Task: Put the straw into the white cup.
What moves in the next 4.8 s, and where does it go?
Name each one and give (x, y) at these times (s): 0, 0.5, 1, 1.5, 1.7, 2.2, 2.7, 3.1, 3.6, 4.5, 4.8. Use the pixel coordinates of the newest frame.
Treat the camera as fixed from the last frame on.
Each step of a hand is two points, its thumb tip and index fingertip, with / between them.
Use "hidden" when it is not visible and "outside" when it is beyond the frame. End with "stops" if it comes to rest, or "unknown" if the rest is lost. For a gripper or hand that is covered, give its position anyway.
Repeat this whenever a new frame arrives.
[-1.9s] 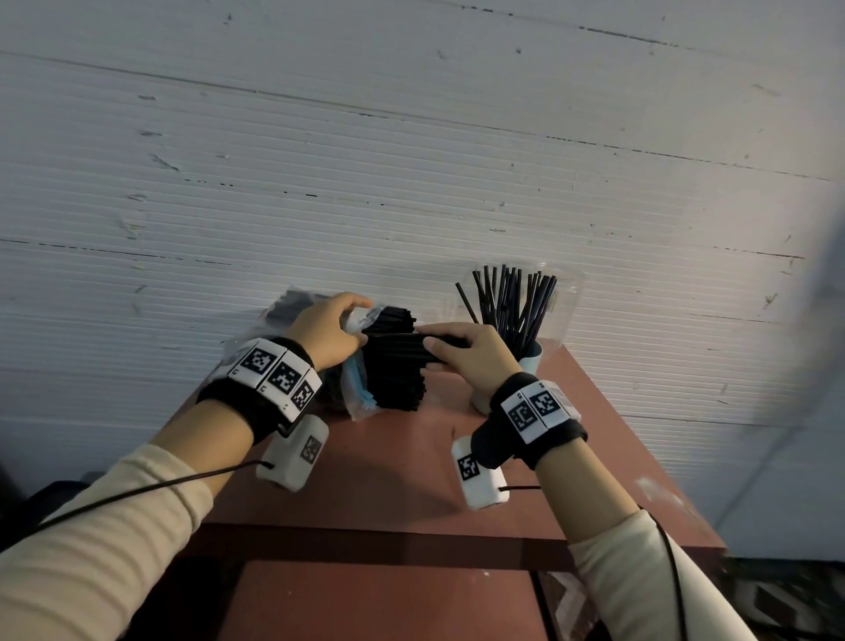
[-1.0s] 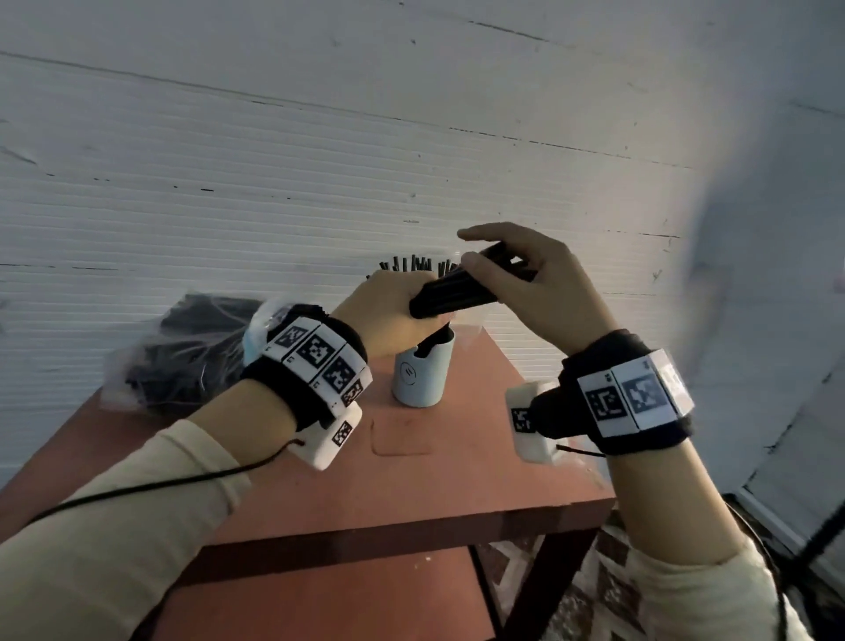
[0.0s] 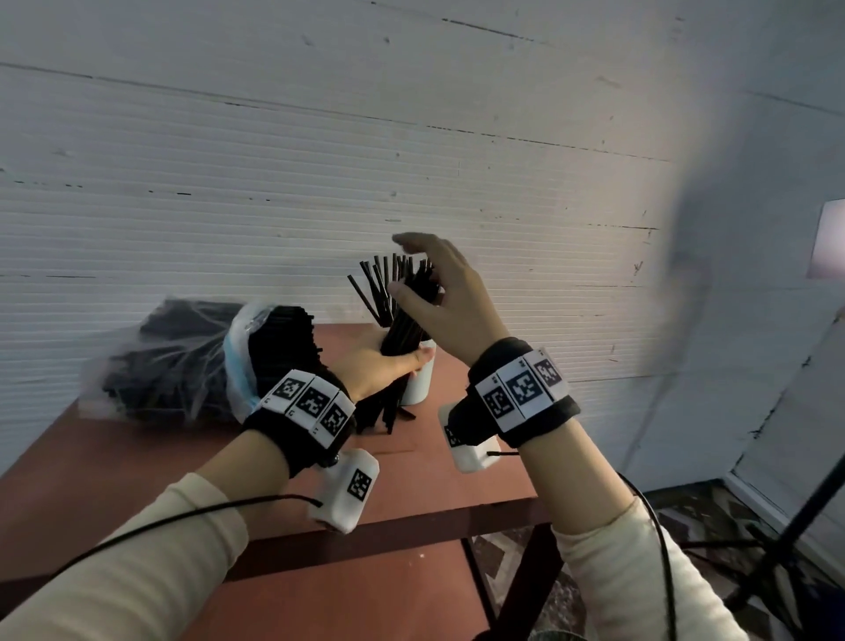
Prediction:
white cup: (419, 378) (419, 378) (419, 378) (402, 364) (408, 362) (409, 353) (409, 353) (410, 357) (392, 357) stops
bundle of black straws: (397, 348) (385, 357) (397, 345) (460, 267) (448, 266) (422, 294) (418, 303) (418, 304) hidden hidden hidden
single black straw: (400, 411) (400, 411) (400, 411) (400, 411) (400, 411) (400, 411) (400, 411) (400, 411) (400, 411) (352, 348) (397, 249)
left hand: (433, 343)/(419, 364) (417, 362)/(408, 385) (428, 369)/(419, 375) (435, 338)/(365, 287) (441, 354)/(396, 321) (428, 348)/(407, 308) (430, 347)/(409, 307) (433, 348)/(407, 312) (303, 289)/(313, 273) (243, 339)/(258, 315) (259, 330)/(276, 306)
right hand: (396, 279)/(393, 241) (376, 300)/(370, 278) (369, 349)/(388, 291) (439, 242)/(450, 248) (431, 238)/(446, 244) (399, 278)/(419, 272) (407, 263)/(410, 223) (419, 254)/(420, 228) (374, 346)/(371, 351) (368, 356)/(351, 360) (394, 244)/(390, 243)

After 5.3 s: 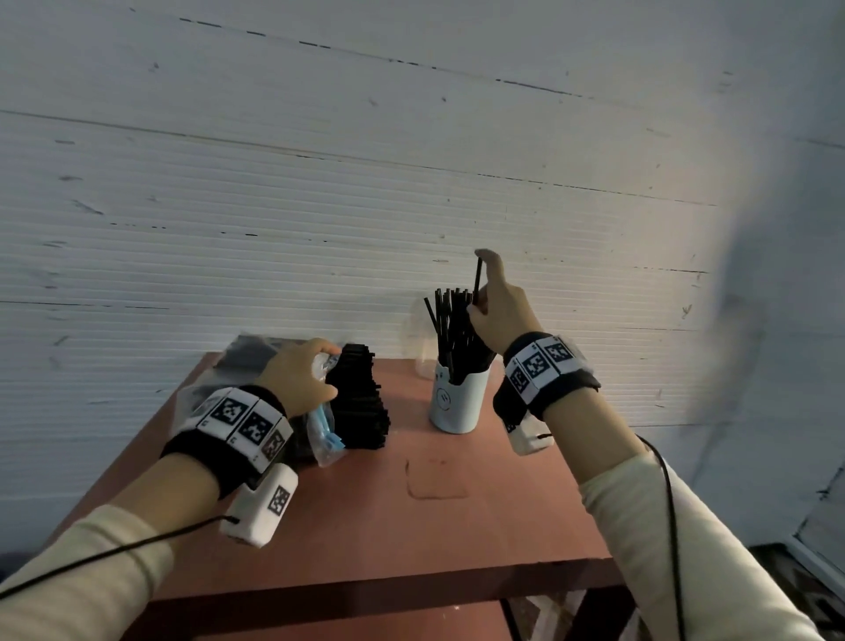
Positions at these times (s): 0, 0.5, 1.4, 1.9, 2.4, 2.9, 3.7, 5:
bundle of black straws: hidden hidden (304, 393) (321, 387) (323, 380) (359, 376) (401, 346) (458, 390)
left hand: (331, 390)/(338, 353) (307, 374)/(330, 341) (265, 364)/(287, 349) (286, 369)/(289, 348) (291, 369)/(291, 346) (360, 392)/(352, 336) (412, 362)/(399, 365) (499, 413)/(485, 426)
right hand: (477, 304)/(475, 245) (470, 306)/(469, 293) (291, 405)/(273, 382) (327, 399)/(314, 377) (332, 389)/(318, 366) (383, 389)/(369, 370) (438, 325)/(429, 312) (454, 375)/(465, 327)

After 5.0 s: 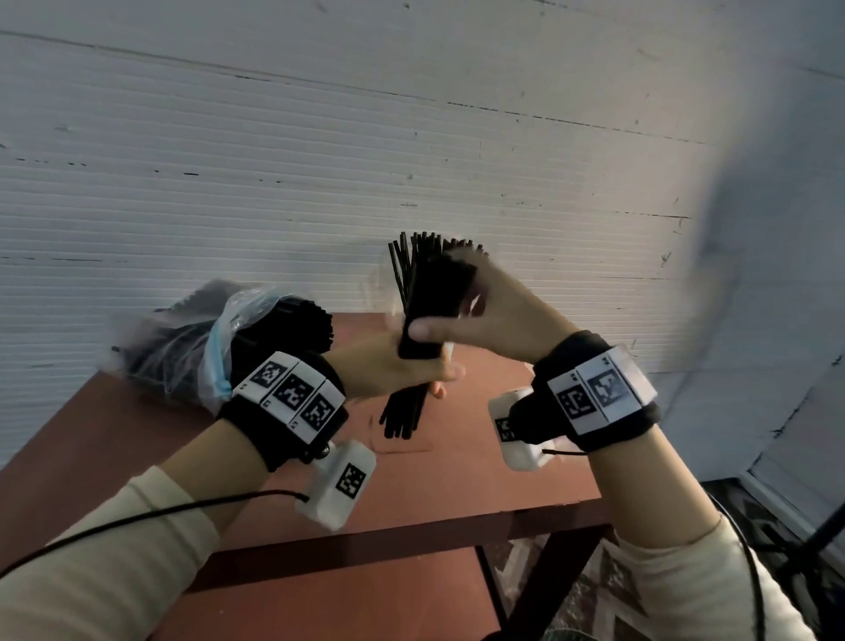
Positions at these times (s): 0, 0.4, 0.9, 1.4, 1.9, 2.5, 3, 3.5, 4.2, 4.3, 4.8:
white cup: hidden (429, 360) (416, 348) (415, 336) (418, 343) (419, 348) (422, 347) (423, 345) (423, 338) stops
bundle of black straws: (422, 342) (483, 259) (473, 239) (455, 238) (440, 259) (435, 284) (429, 287) (429, 287) hidden hidden hidden
single black straw: hidden hidden (371, 300) (386, 280) (403, 276) (401, 274) (397, 272) (392, 279) (385, 276) stops
left hand: (461, 364)/(446, 379) (478, 334)/(426, 292) (440, 353)/(399, 340) (448, 333)/(398, 296) (445, 334)/(420, 294) (449, 339)/(415, 303) (432, 344)/(408, 307) (436, 341)/(401, 303) (253, 329)/(262, 315) (234, 327)/(253, 312) (224, 323)/(245, 298)
right hand: (408, 323)/(424, 272) (458, 238)/(470, 244) (466, 202)/(477, 201) (444, 210)/(461, 211) (416, 235)/(436, 241) (437, 216)/(430, 194) (436, 231)/(430, 192) (433, 241)/(426, 211) (251, 354)/(252, 341) (234, 376)/(229, 338) (259, 345)/(239, 332)

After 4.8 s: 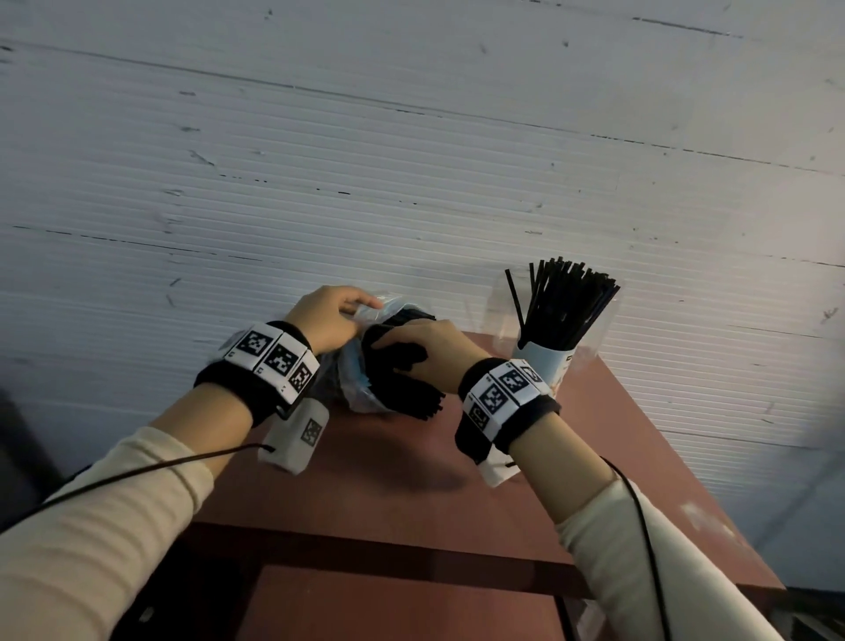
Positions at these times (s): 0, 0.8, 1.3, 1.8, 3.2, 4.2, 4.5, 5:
bundle of black straws: (393, 353) (410, 328) (423, 325) (430, 332) (585, 308) (549, 385) (545, 375) (584, 367)
left hand: (364, 329)/(384, 308) (371, 328)/(387, 309) (381, 328)/(392, 306) (393, 336)/(398, 310) (636, 318)/(619, 328) (604, 418)/(579, 425) (586, 396)/(565, 421) (630, 410)/(614, 404)
right hand: (397, 354)/(380, 339) (434, 336)/(412, 316) (455, 333)/(440, 317) (441, 337)/(433, 323) (640, 238)/(644, 184) (563, 322)/(553, 289) (571, 321)/(609, 255) (562, 348)/(569, 348)

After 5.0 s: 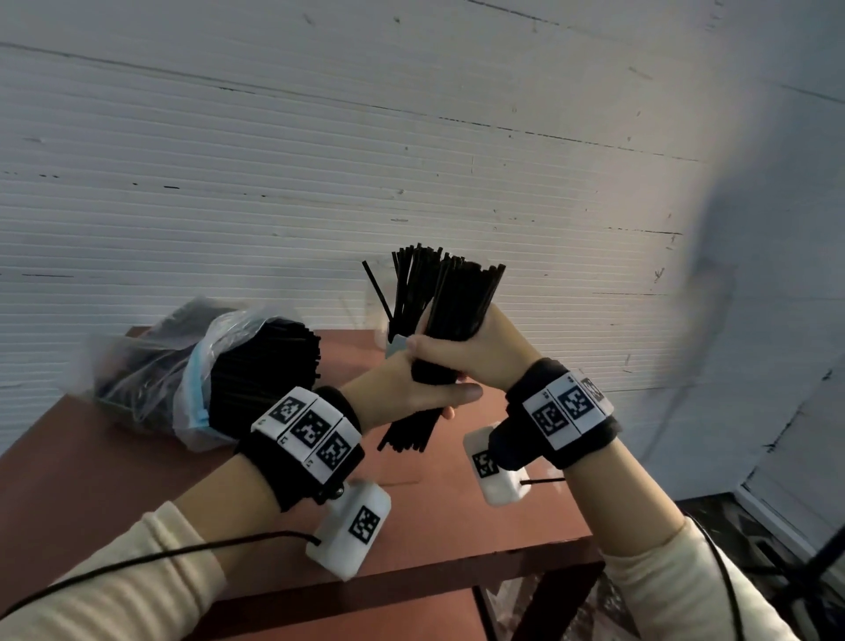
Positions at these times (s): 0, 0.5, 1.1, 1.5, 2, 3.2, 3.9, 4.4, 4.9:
white cup: (401, 354) (415, 368) (413, 368) (414, 371) (414, 371) (414, 373) (414, 373) (383, 366) (355, 363)
bundle of black straws: (441, 354) (469, 259) (442, 267) (433, 281) (430, 303) (434, 305) hidden hidden hidden
single black straw: (380, 295) (380, 295) (389, 288) (396, 320) (411, 357) (412, 357) (413, 361) (399, 363) (418, 376)
left hand: (480, 393)/(467, 389) (452, 351)/(369, 291) (444, 357)/(420, 318) (445, 363)/(425, 321) (440, 364)/(430, 322) (449, 366)/(430, 328) (453, 364)/(427, 324) (414, 352)/(392, 320) (383, 347)/(359, 313)
right hand: (410, 339)/(417, 339) (452, 236)/(457, 244) (411, 254)/(440, 267) (405, 271)/(434, 247) (427, 270)/(432, 236) (442, 391)/(446, 388) (430, 409)/(432, 407) (438, 393)/(436, 383) (450, 400)/(450, 389)

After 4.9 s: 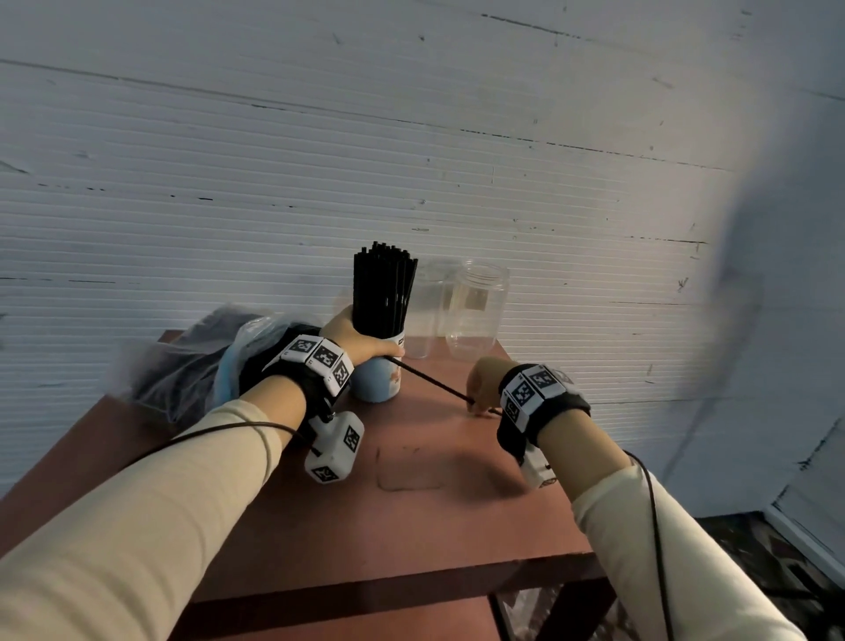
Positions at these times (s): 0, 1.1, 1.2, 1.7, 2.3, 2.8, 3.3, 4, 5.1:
white cup: (378, 369) (379, 371) (382, 371) (394, 374) (403, 370) (368, 374) stops
bundle of black straws: hidden hidden hidden hidden hidden hidden (241, 373) (260, 367) (303, 340)
single black straw: (438, 383) (455, 265) (449, 256) (432, 272) hidden hidden hidden hidden hidden
left hand: (405, 353)/(381, 320) (402, 362)/(389, 323) (403, 367)/(394, 328) (421, 370)/(406, 326) (434, 367)/(381, 317) (247, 308)/(258, 298) (188, 348)/(227, 341) (209, 338)/(235, 315) (262, 344)/(259, 307)
right hand: (469, 408)/(469, 397) (450, 257)/(446, 260) (448, 234)/(444, 239) (433, 271)/(452, 208) (434, 266)/(418, 242) (276, 338)/(275, 334) (229, 381)/(229, 364) (273, 382)/(267, 353) (331, 341)/(315, 327)

